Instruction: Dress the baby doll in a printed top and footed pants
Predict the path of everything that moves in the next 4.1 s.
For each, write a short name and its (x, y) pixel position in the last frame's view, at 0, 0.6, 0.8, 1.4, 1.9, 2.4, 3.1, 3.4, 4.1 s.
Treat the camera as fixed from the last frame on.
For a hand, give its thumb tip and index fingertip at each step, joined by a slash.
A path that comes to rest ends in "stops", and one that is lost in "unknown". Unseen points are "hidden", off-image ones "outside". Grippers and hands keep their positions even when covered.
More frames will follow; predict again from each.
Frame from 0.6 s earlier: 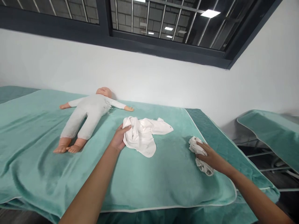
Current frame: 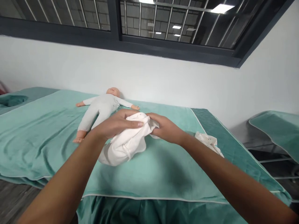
white printed baby top: (130, 138) (147, 133) (144, 126) (154, 142) (149, 140) (151, 133) stops
left hand: (145, 123)/(142, 125) (130, 112)/(135, 108) (120, 110)/(126, 104) (127, 114)/(128, 113) (143, 128)/(140, 123) (146, 120)/(142, 115) (146, 122)/(142, 117) (147, 127)/(142, 121) (141, 146)/(140, 137)
right hand: (147, 130)/(142, 121) (158, 114)/(155, 113) (176, 108)/(170, 106) (181, 116)/(176, 115) (152, 128)/(157, 123) (156, 121)/(160, 115) (152, 123)/(157, 118) (152, 127)/(156, 121) (156, 142)/(159, 134)

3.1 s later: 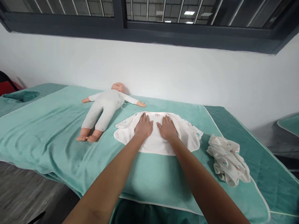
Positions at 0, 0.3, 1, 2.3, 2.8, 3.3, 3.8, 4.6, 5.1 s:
left hand: (152, 120)/(147, 115) (153, 126)/(148, 120) (145, 148)/(145, 137) (126, 143)/(125, 145) (122, 129)/(120, 124) (116, 118)/(117, 112) (125, 121)/(127, 117) stops
right hand: (158, 122)/(164, 117) (158, 127)/(163, 120) (162, 144)/(166, 135) (152, 137)/(151, 132) (131, 138)/(134, 128) (144, 123)/(148, 117) (158, 121)/(164, 116) (196, 131)/(200, 132) (205, 123)/(204, 117)

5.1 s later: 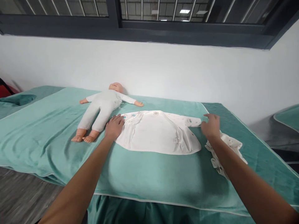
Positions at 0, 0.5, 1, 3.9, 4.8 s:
baby doll: (107, 101) (107, 101) (107, 101) (144, 107) (156, 123)
left hand: (123, 119)/(124, 116) (123, 119)/(124, 116) (112, 128)/(116, 123) (139, 108)/(142, 109) (140, 123)/(143, 121)
right hand: (203, 120)/(202, 113) (182, 122)/(187, 119) (147, 139)/(147, 129) unknown

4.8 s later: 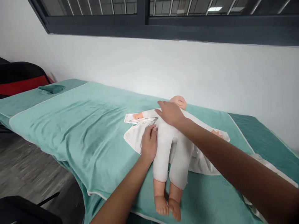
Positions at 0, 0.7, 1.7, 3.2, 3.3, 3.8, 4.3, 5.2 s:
baby doll: (174, 131) (178, 132) (184, 133) (180, 129) (177, 128) (173, 129) (172, 130) (171, 129)
white printed baby top: (161, 140) (162, 138) (165, 140) (177, 147) (175, 146) (173, 143) (167, 128) (167, 130)
left hand: (155, 128)/(158, 125) (148, 117)/(148, 119) (142, 115)/(144, 116) (154, 111)/(155, 110) (158, 108)/(161, 107) (174, 109)/(179, 107) (135, 125)/(139, 116) (141, 123)/(146, 117)
right hand: (158, 109)/(160, 106) (152, 112)/(155, 110) (153, 118)/(161, 118) (195, 119)/(197, 112) (193, 120)/(196, 112) (186, 122)/(189, 114) stops

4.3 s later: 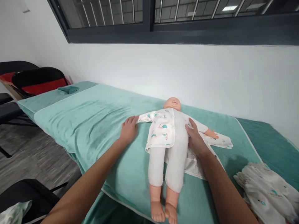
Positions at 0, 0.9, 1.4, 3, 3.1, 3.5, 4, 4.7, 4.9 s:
baby doll: (170, 131) (168, 130) (168, 130) (161, 128) (161, 128) (165, 130) stops
white printed baby top: (164, 129) (164, 131) (164, 131) hidden (191, 142) (177, 132) (169, 127) (163, 128) (162, 128)
left hand: (135, 125)/(140, 116) (141, 123)/(147, 118) (173, 115)/(175, 111) (190, 129)/(188, 126) (191, 125)/(191, 121) (182, 112)/(186, 111) (161, 128)/(162, 124) (155, 145)/(157, 144) (154, 149)/(157, 142)

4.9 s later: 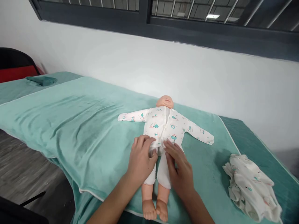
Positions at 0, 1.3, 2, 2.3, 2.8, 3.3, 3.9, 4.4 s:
baby doll: (162, 129) (162, 129) (162, 129) (162, 129) (162, 129) (165, 131) (167, 121) (167, 122)
white printed baby top: (162, 127) (164, 130) (166, 130) (166, 131) (166, 131) (167, 129) (169, 119) (169, 120)
left hand: (153, 148)/(156, 141) (139, 148)/(141, 141) (142, 142)/(148, 136) (147, 141)/(154, 138) (146, 137)/(146, 140) (153, 124)/(148, 119) (154, 115)/(153, 112) (150, 121)/(149, 118)
right hand: (168, 156)/(163, 147) (182, 157)/(181, 149) (182, 151)/(181, 135) (179, 152)/(178, 138) (186, 152)/(182, 142) (183, 128)/(182, 131) (182, 124)/(181, 118) (186, 135)/(188, 128)

